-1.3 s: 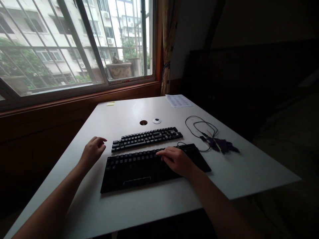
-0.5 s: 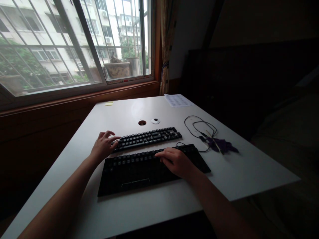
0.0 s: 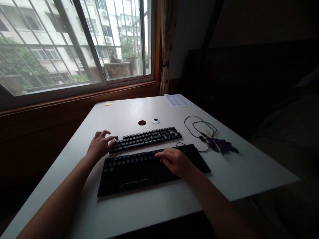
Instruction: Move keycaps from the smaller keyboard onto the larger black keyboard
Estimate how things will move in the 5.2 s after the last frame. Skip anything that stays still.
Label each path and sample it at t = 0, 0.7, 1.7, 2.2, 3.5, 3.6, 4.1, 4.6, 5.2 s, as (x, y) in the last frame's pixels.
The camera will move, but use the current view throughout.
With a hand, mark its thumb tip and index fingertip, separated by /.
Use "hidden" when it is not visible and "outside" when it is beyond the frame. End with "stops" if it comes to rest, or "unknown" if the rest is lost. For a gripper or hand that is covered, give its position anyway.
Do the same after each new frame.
black keycap: (116, 138) (112, 138) (115, 168) stops
left hand: (114, 140)/(117, 137) (112, 137)/(111, 136) (114, 170)/(114, 166) (114, 170)/(117, 166) (114, 170)/(117, 166) (114, 170)/(115, 167) stops

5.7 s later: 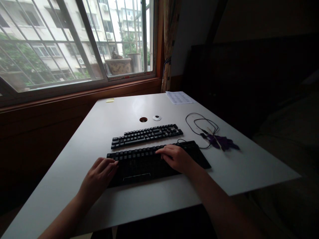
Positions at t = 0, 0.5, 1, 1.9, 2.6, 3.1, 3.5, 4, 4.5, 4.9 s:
left hand: (116, 168)/(120, 165) (116, 169)/(121, 165) (118, 167)/(118, 171) (114, 168)/(120, 164) (115, 167)/(121, 163) (110, 166)/(116, 164) (111, 166)/(117, 163) (113, 168)/(120, 161) (112, 168)/(118, 162) (111, 168)/(117, 162)

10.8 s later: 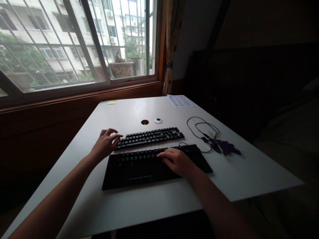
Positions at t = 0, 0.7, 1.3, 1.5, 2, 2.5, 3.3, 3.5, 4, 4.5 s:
black keycap: (127, 135) (127, 136) (126, 135) (125, 134) (125, 135) (123, 155) (125, 163) stops
left hand: (120, 139)/(123, 137) (123, 138)/(126, 137) (123, 138)/(126, 136) (123, 135)/(125, 133) (126, 133)/(126, 134) (121, 156)/(122, 153) (123, 166)/(126, 161) (122, 166)/(126, 160) (122, 168)/(127, 160) (121, 167)/(124, 163)

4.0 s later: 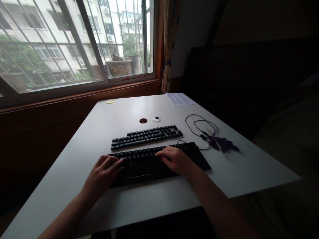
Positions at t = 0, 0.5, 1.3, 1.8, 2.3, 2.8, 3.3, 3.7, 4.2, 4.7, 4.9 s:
left hand: (121, 168)/(125, 159) (119, 166)/(123, 162) (119, 167)/(123, 162) (119, 169)/(125, 165) (121, 168)/(125, 164) (117, 166)/(126, 163) (121, 163)/(125, 167) (122, 164)/(125, 169) (115, 169)/(122, 165) (119, 170)/(125, 164) (119, 169)/(125, 165)

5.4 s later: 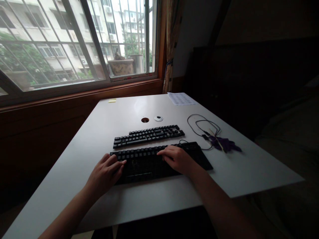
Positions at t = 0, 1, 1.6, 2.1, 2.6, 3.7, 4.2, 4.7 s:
left hand: (122, 166)/(126, 164) (123, 166)/(124, 168) (120, 167)/(126, 160) (119, 167)/(126, 161) (119, 166)/(125, 161) (116, 165)/(122, 161) (117, 165)/(122, 159) (105, 150)/(109, 145)

